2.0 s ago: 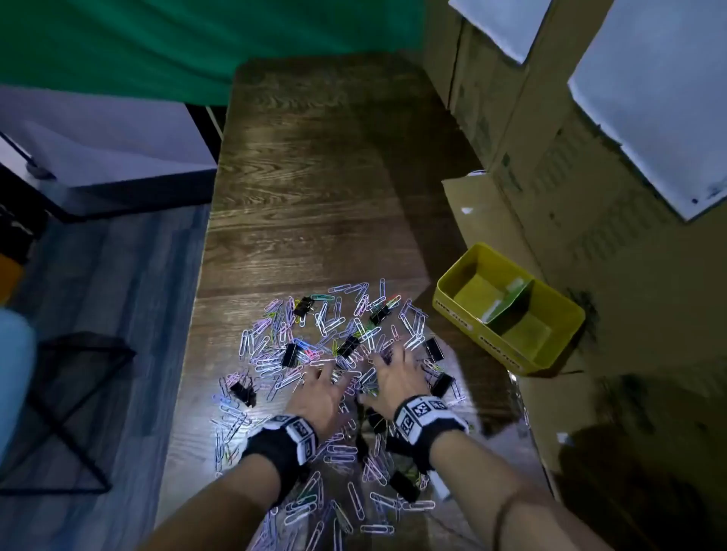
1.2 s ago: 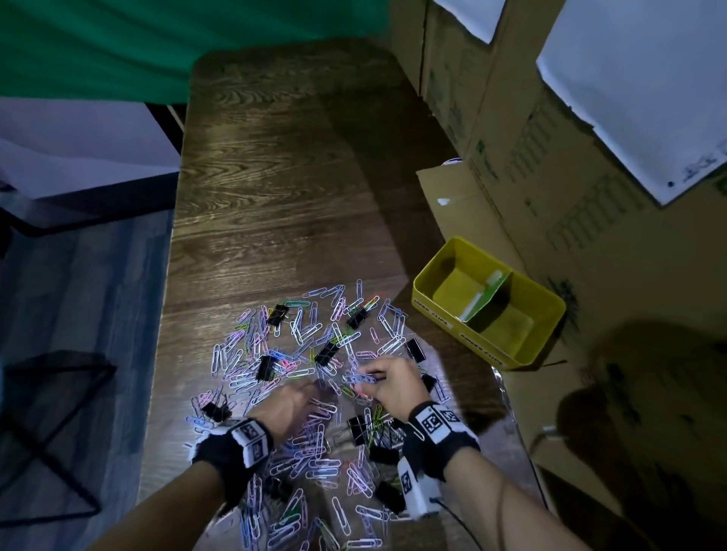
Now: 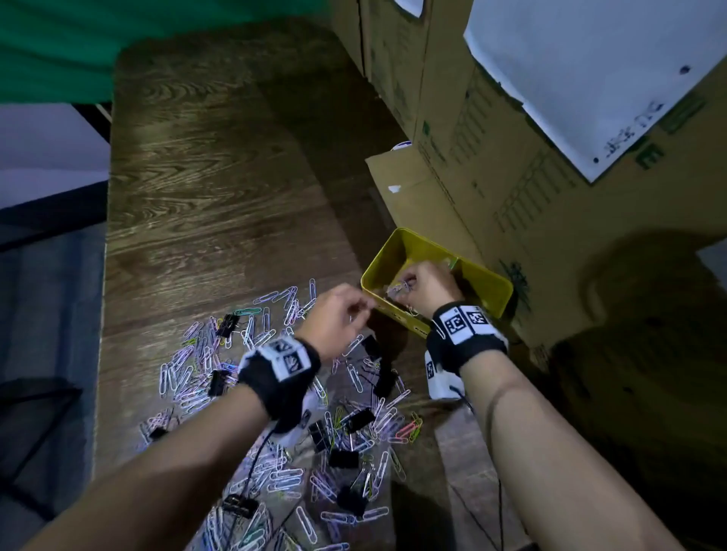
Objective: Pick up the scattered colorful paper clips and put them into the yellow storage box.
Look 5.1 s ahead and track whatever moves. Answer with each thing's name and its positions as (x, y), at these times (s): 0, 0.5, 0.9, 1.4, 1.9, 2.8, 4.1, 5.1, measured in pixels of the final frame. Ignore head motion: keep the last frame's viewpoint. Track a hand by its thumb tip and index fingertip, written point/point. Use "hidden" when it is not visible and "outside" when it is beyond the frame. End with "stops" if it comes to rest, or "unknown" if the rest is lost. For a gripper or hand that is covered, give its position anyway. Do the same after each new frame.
black binder clip: (385, 382) (385, 383) (388, 381) (447, 396) stops
black binder clip: (352, 501) (352, 501) (352, 501) (352, 501) (352, 501) (352, 501) (352, 501) (335, 475)
black binder clip: (359, 420) (362, 418) (308, 381) (293, 374) stops
black binder clip: (319, 435) (319, 435) (319, 435) (319, 435) (319, 435) (319, 435) (319, 435) (334, 457)
bunch of colorful paper clips: hidden hidden hidden hidden (389, 421) (377, 424) (399, 260) (396, 298)
left hand: (369, 313)/(376, 309) (366, 428)/(362, 400) (306, 387)/(311, 362) (377, 405)/(385, 372) (393, 440)/(395, 379) (362, 425)/(369, 405) (390, 342)/(396, 336) (317, 453)/(325, 417)
right hand: (393, 295)/(397, 280) (375, 392)/(375, 370) (382, 388)/(386, 362) (439, 409)/(444, 382) (383, 454)/(400, 386) (393, 433)/(389, 424) (404, 272)/(404, 272) (370, 496)/(344, 475)

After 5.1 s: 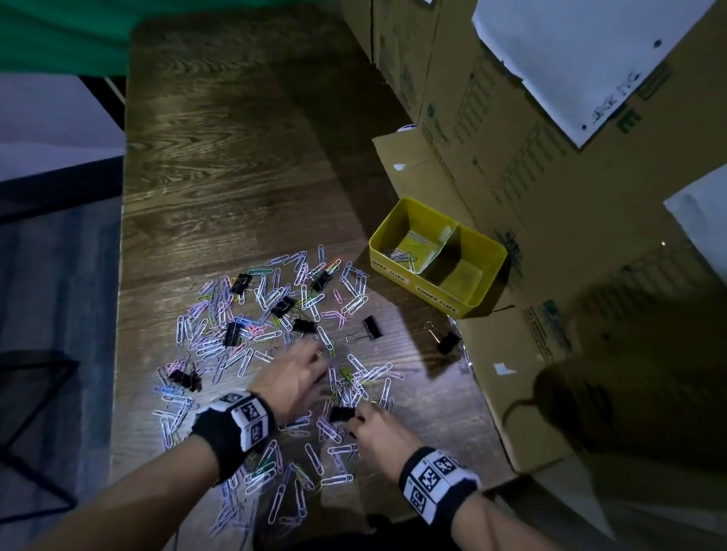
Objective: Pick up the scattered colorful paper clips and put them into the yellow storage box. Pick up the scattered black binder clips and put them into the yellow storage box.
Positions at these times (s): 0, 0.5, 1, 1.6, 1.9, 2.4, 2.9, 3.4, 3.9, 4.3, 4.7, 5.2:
black binder clip: (342, 415) (429, 383) (436, 389) stops
black binder clip: (342, 400) (346, 411) (331, 346) (321, 342) stops
bunch of colorful paper clips: hidden hidden (357, 385) (369, 391) (374, 397) (388, 362) (435, 252) (398, 266) (394, 279) hidden hidden hidden
bunch of colorful paper clips: hidden hidden hidden hidden (359, 386) (364, 327) (419, 263) hidden hidden hidden hidden hidden
left hand: (326, 392)/(334, 364) (333, 430)/(345, 408) (327, 378)/(331, 342) (360, 394)/(363, 378) (358, 391)/(354, 389) (364, 325)/(359, 325) (417, 259)/(411, 267) (402, 307)/(399, 310) (315, 489)/(306, 489) (353, 411)/(347, 413) (340, 401)/(355, 379) (334, 390)/(339, 380)
right hand: (374, 433)/(350, 417) (427, 389)/(421, 372) (375, 427)/(373, 376) (385, 416)/(379, 402) (393, 401)/(381, 389) (400, 361)/(403, 351) (434, 255)/(441, 246) (393, 264)/(395, 257) (371, 471)/(382, 474) (364, 420)/(374, 389) (362, 418)/(363, 383) (376, 403)/(373, 397)

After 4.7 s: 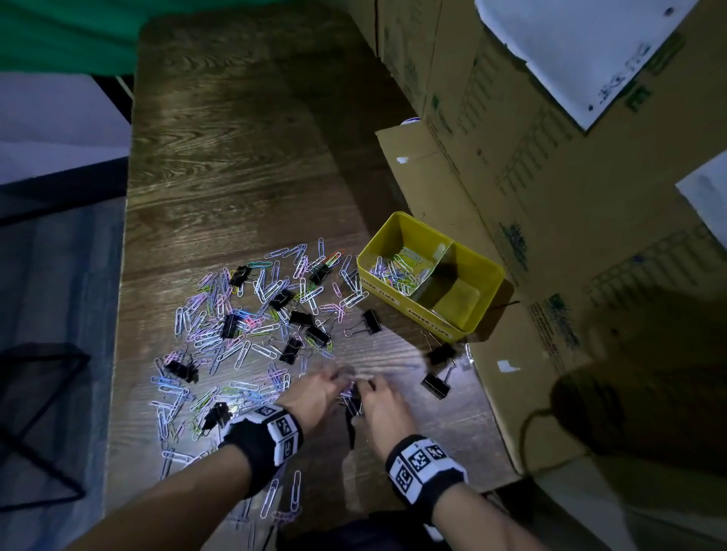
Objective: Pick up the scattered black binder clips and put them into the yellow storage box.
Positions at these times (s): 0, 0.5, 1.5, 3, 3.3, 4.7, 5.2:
bunch of colorful paper clips: (351, 394) (350, 386) (407, 249) (399, 270) hidden hidden hidden
bunch of colorful paper clips: hidden hidden hidden (350, 391) (351, 398) (359, 377) (383, 327)
bunch of colorful paper clips: hidden hidden hidden hidden hidden (328, 378) (373, 275)
left hand: (336, 396)/(353, 374) (330, 384)/(335, 374) (401, 258)/(401, 256) (337, 412)/(335, 408) (341, 406)/(351, 380) (325, 378)/(334, 372) (372, 272)/(373, 261)
right hand: (358, 414)/(360, 378) (373, 399)/(371, 392) (417, 263)/(422, 251) (365, 404)/(358, 391) (362, 401)/(360, 399) (367, 387)/(366, 377) (390, 341)/(393, 320)

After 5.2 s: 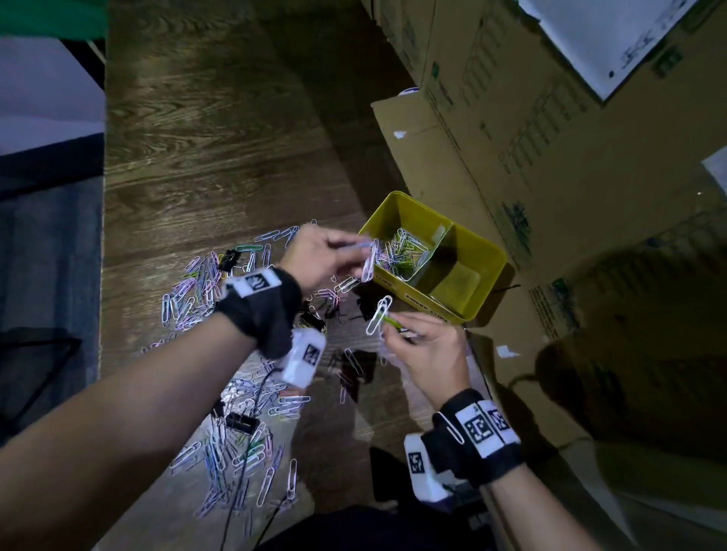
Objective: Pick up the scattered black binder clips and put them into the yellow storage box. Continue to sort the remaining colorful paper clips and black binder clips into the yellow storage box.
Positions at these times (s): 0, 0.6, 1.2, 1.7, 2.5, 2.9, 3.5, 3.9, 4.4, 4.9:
bunch of colorful paper clips: (381, 316) (393, 225) (396, 258) hidden hidden hidden hidden hidden hidden hidden
bunch of colorful paper clips: hidden hidden hidden (299, 443) (328, 410) (327, 393) (327, 385) (339, 372) (387, 265) (387, 252)
bunch of colorful paper clips: hidden hidden hidden hidden hidden hidden (309, 382) (313, 344) (394, 223) hidden
left hand: (368, 256)/(369, 245) (362, 262)/(369, 259) (241, 476)/(249, 484) (301, 476)/(291, 472) (309, 433)/(312, 439) (313, 415)/(325, 367) (305, 386)/(325, 366) (303, 361)/(310, 339) (395, 231)/(394, 209) (331, 318)/(344, 316)
right hand: (387, 329)/(390, 308) (401, 232)/(407, 227) (310, 372)/(302, 367) (307, 477)/(303, 480) (336, 422)/(335, 421) (329, 409)/(342, 354) (345, 388)/(345, 392) (350, 377)/(347, 370) (392, 279)/(392, 275) (397, 251)/(393, 248)

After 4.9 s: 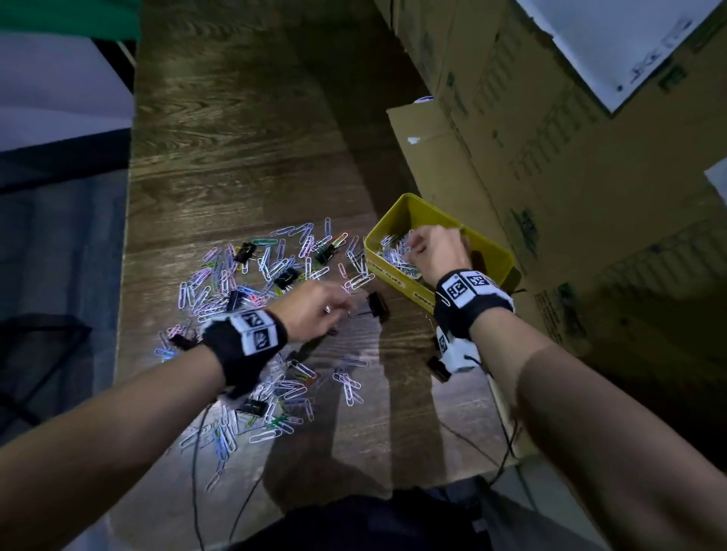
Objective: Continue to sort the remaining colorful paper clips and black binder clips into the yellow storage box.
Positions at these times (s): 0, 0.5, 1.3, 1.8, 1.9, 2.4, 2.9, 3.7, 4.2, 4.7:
black binder clip: (252, 407) (255, 410) (272, 344) stops
bunch of colorful paper clips: hidden hidden (271, 414) (289, 414) (302, 409) (323, 398) (332, 387) (353, 371) (406, 273) (411, 231)
bunch of colorful paper clips: hidden hidden hidden hidden hidden hidden hidden (319, 373) (386, 226) (387, 250)
left hand: (343, 310)/(355, 309) (255, 417)/(264, 400) (230, 408)/(230, 407) (276, 442)/(271, 439) (288, 433)/(288, 427) (305, 405)/(316, 388) (310, 392)/(323, 378) (312, 378)/(320, 371) (385, 230)/(387, 227) (373, 238)/(381, 236)
right hand: (409, 250)/(405, 247) (332, 334)/(319, 319) (335, 426)/(330, 373) (318, 432)/(328, 369) (315, 434)/(327, 368) (324, 416)/(328, 365) (360, 393)/(351, 387) (359, 386)/(360, 380) (404, 279)/(409, 263) (411, 241)/(415, 238)

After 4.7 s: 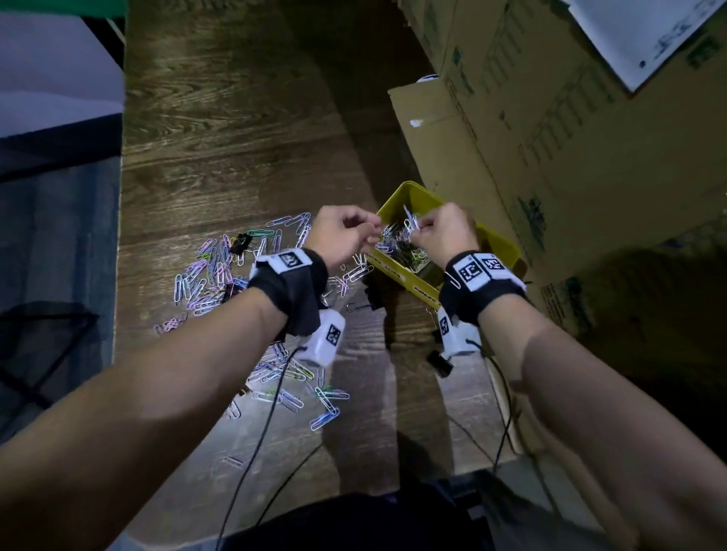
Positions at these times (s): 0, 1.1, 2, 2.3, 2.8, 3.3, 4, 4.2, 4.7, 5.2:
black binder clip: (232, 381) (232, 381) (232, 381) hidden hidden hidden hidden (232, 390) (228, 316) (246, 310)
bunch of colorful paper clips: (410, 222) (407, 242) hidden hidden hidden hidden hidden hidden hidden hidden
bunch of colorful paper clips: (327, 403) (315, 375) (309, 378) (316, 371) (352, 329) (422, 225) (398, 244) hidden hidden hidden
bunch of colorful paper clips: hidden hidden hidden (296, 364) (301, 292) (410, 232) hidden hidden hidden hidden
left hand: (370, 230)/(379, 228) (311, 410)/(309, 356) (299, 375)/(307, 363) (294, 369)/(295, 364) (305, 294)/(305, 287) (410, 234)/(413, 227) (249, 373)/(248, 354) (236, 405)/(239, 380) (224, 329)/(229, 306) (191, 398)/(180, 378)
right hand: (410, 232)/(415, 229) (318, 412)/(327, 334) (348, 384)/(336, 369) (338, 366)/(338, 368) (347, 331)/(348, 320) (416, 226)/(420, 214) (319, 306)/(309, 297) (300, 382)/(291, 378) (299, 403)/(294, 390) (298, 399)/(296, 391)

